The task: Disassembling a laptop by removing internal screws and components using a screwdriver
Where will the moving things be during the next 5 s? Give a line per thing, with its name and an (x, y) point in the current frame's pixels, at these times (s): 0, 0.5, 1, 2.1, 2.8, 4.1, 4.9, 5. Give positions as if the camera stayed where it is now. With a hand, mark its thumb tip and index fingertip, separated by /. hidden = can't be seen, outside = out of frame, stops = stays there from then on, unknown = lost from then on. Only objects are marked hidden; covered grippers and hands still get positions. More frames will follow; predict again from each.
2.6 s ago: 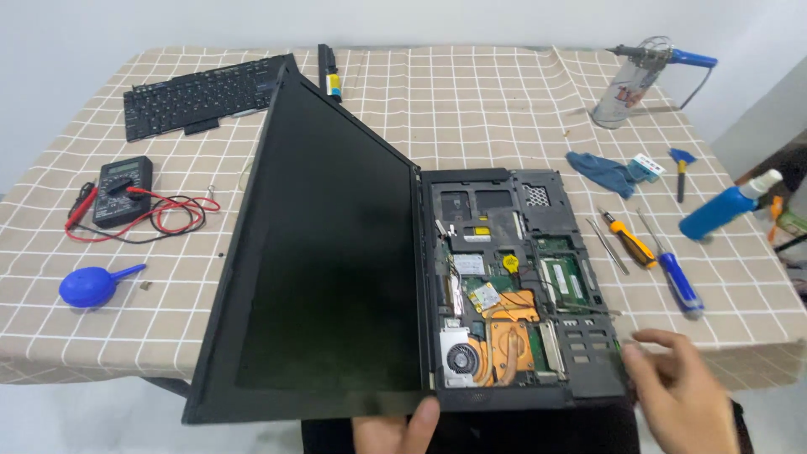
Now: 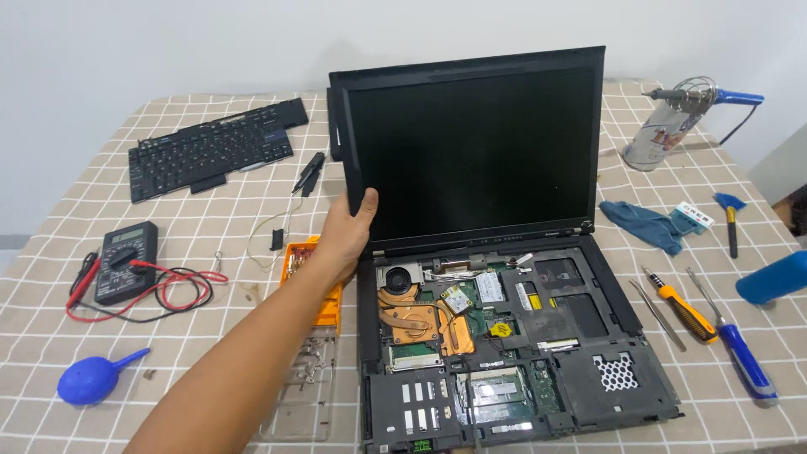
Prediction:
blue-handled screwdriver: (733, 340) (733, 340) (733, 340) (694, 323) (407, 297) (391, 316) (381, 322) (376, 324)
left hand: (371, 186)/(378, 183) (368, 253)/(365, 227) (367, 257)/(354, 245) (358, 261)/(359, 239) (354, 254)/(357, 230) (358, 255)/(351, 244) stops

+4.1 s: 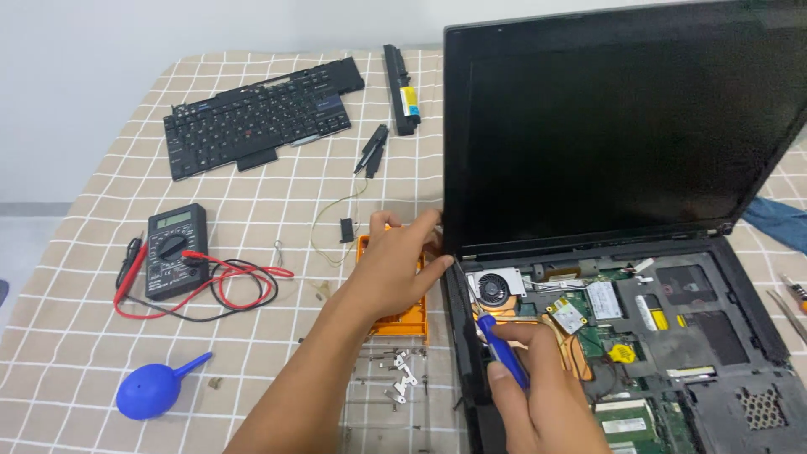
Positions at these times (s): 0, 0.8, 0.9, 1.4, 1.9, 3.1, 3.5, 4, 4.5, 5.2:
blue-handled screwdriver: (490, 333) (479, 340) (474, 341) (492, 335) (621, 326) (622, 297) (608, 284) (601, 300) (605, 336) (602, 335)
small wireless card with white label: (567, 315) (567, 315) (567, 315) (567, 315) (565, 315) (589, 316) (581, 315) (574, 312) (571, 307) (574, 302)
left hand: (448, 259)/(439, 245) (448, 260)/(441, 240) (448, 260)/(440, 243) (449, 259)/(439, 245) (451, 261)/(439, 251) (471, 320)/(435, 184) (468, 315)/(436, 185) stops
right hand: (497, 368)/(498, 337) (467, 368)/(476, 343) (467, 370)/(476, 348) (502, 342)/(489, 332) (581, 344)/(597, 307) (599, 322)/(601, 307) (589, 300)/(617, 308) (594, 316)/(591, 292) (605, 350)/(581, 302) (600, 341)/(574, 311)

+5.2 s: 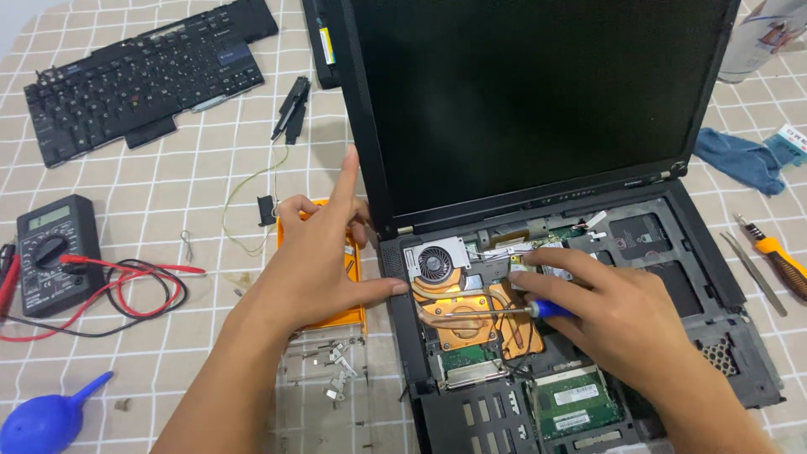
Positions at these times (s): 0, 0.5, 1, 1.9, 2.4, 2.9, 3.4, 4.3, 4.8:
blue-handled screwdriver: (543, 309) (546, 316) (552, 310) (544, 307) (526, 313) (637, 382) (559, 347) (568, 402) (522, 370)
thin gray and black antenna cable: (498, 323) (498, 323) (498, 323) (498, 323) (498, 323) (498, 323) (513, 332) stops
right hand: (548, 306)/(519, 278) (546, 303)/(534, 289) (549, 309)/(542, 285) (548, 307)/(524, 275) (547, 316)/(521, 282) (600, 351)/(577, 319) (542, 334)/(537, 315) (557, 397)/(560, 377) (533, 377)/(531, 357)

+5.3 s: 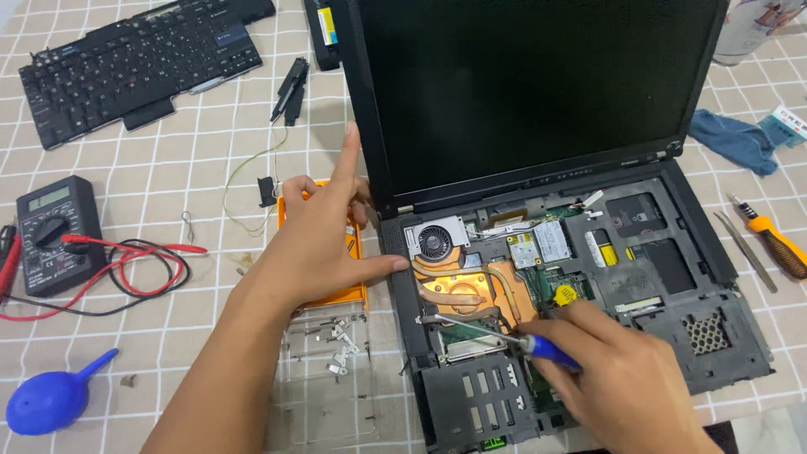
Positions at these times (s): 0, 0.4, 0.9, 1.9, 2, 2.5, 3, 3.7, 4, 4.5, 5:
blue-handled screwdriver: (537, 346) (533, 341) (553, 343) (564, 331) (565, 331) (590, 342) (590, 362) stops
left hand: (407, 267)/(354, 129) (407, 267)/(354, 126) (408, 265)/(354, 127) (408, 267)/(357, 126) (408, 267)/(357, 126) (402, 240)/(357, 125) (401, 206)/(395, 155) (465, 318)/(481, 292) (478, 314)/(477, 295) (480, 307)/(479, 307) (479, 290)/(490, 280)
right hand: (542, 355)/(527, 326) (537, 349)/(534, 328) (540, 354)/(546, 338) (572, 335)/(547, 316) (576, 332)/(551, 317) (584, 345)/(562, 322) (572, 353)/(554, 328) (567, 353)/(551, 328) stops

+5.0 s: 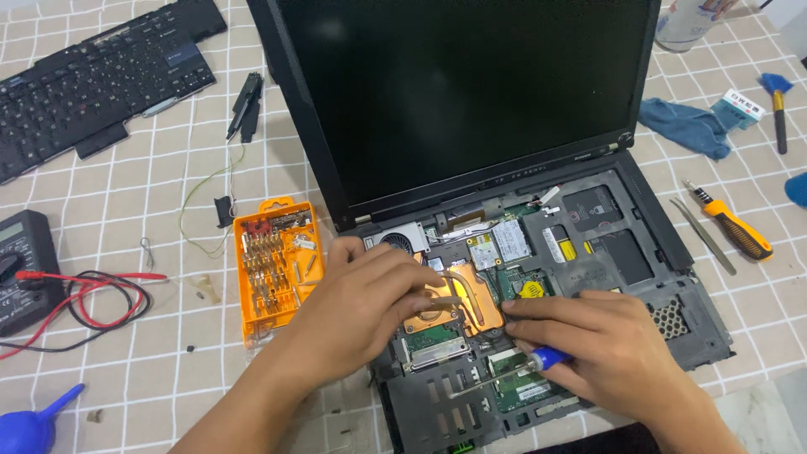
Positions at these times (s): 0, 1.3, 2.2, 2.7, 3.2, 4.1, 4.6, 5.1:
blue-handled screwdriver: (543, 358) (505, 359) (505, 382) (508, 385) (508, 384) (529, 378) (552, 385) (562, 344)
left hand: (430, 299)/(442, 287) (409, 324)/(441, 322) (422, 312)/(443, 298) (433, 313)/(445, 290) (440, 305)/(440, 293) (259, 193)/(250, 165) (226, 172)/(213, 146) (234, 183)/(235, 165)
right hand: (524, 350)/(511, 331) (510, 362)/(500, 335) (519, 382)/(491, 336) (521, 391)/(490, 336) (520, 392)/(492, 338) (511, 359)/(497, 321) (531, 353)/(526, 323) (541, 338)/(543, 303)

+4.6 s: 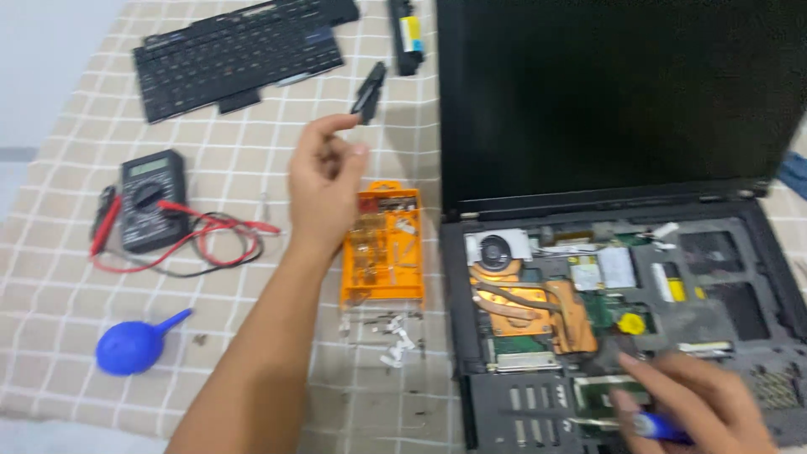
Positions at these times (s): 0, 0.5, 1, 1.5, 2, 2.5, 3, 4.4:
blue-handled screwdriver: (648, 425) (652, 387) (519, 413) (491, 355) (466, 386) (332, 322) (364, 259) (418, 358)
left hand: (361, 149)/(357, 124) (370, 160)/(375, 145) (357, 154)/(355, 132) (179, 127)/(213, 120) (175, 138)/(216, 126) (207, 132)/(253, 129) (219, 126)/(252, 132) (225, 121)/(253, 127)
right hand: (626, 387)/(627, 355) (627, 375)/(636, 340) (485, 366)/(487, 349) (458, 323)/(456, 302) (438, 344)/(421, 327) (352, 299)/(311, 264) (384, 259)/(319, 189) (418, 366)/(392, 333)

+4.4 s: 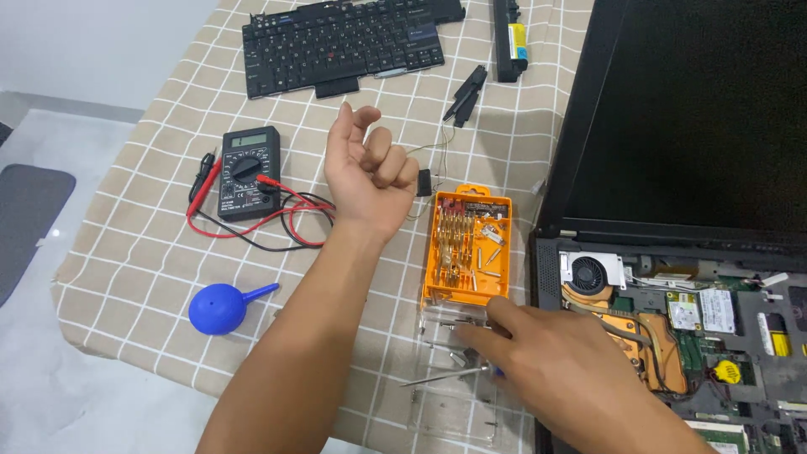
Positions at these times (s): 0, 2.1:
left hand: (347, 108)/(373, 118) (300, 333)/(300, 315)

